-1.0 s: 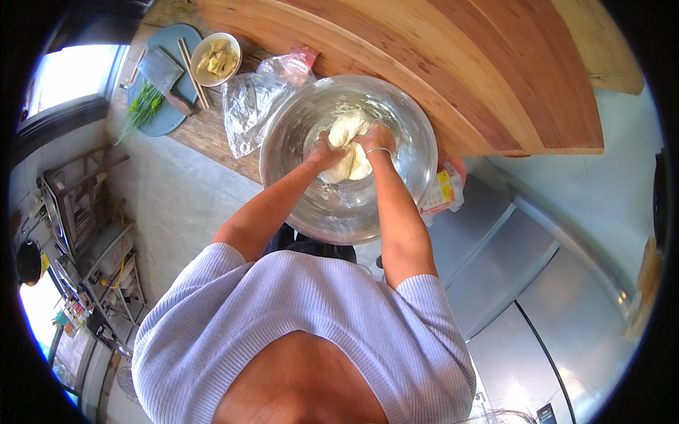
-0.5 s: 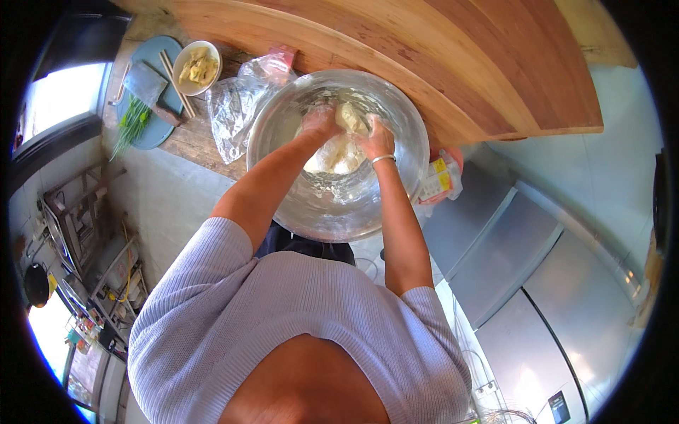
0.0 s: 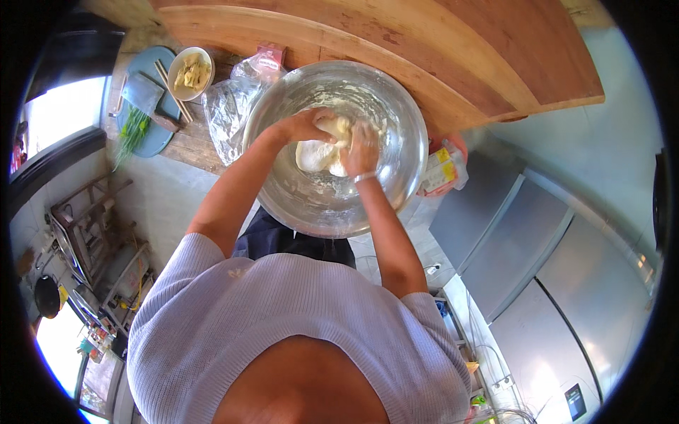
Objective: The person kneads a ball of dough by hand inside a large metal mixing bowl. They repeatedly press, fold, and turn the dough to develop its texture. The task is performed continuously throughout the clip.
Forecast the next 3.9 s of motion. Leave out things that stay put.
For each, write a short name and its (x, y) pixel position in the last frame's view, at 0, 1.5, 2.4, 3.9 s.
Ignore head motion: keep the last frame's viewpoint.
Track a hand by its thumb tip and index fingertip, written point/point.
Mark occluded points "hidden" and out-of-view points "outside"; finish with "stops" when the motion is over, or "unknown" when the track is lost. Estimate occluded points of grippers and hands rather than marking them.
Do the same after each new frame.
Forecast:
ball of pale dough: (325, 146) (337, 159) (332, 155) (324, 183)
left hand: (331, 142)/(333, 111) (320, 169)/(332, 140) (323, 171)/(334, 148) (333, 124)/(345, 133)
right hand: (341, 146)/(350, 130) (329, 182)/(329, 181) (351, 198)/(360, 204) (312, 203)/(327, 161)

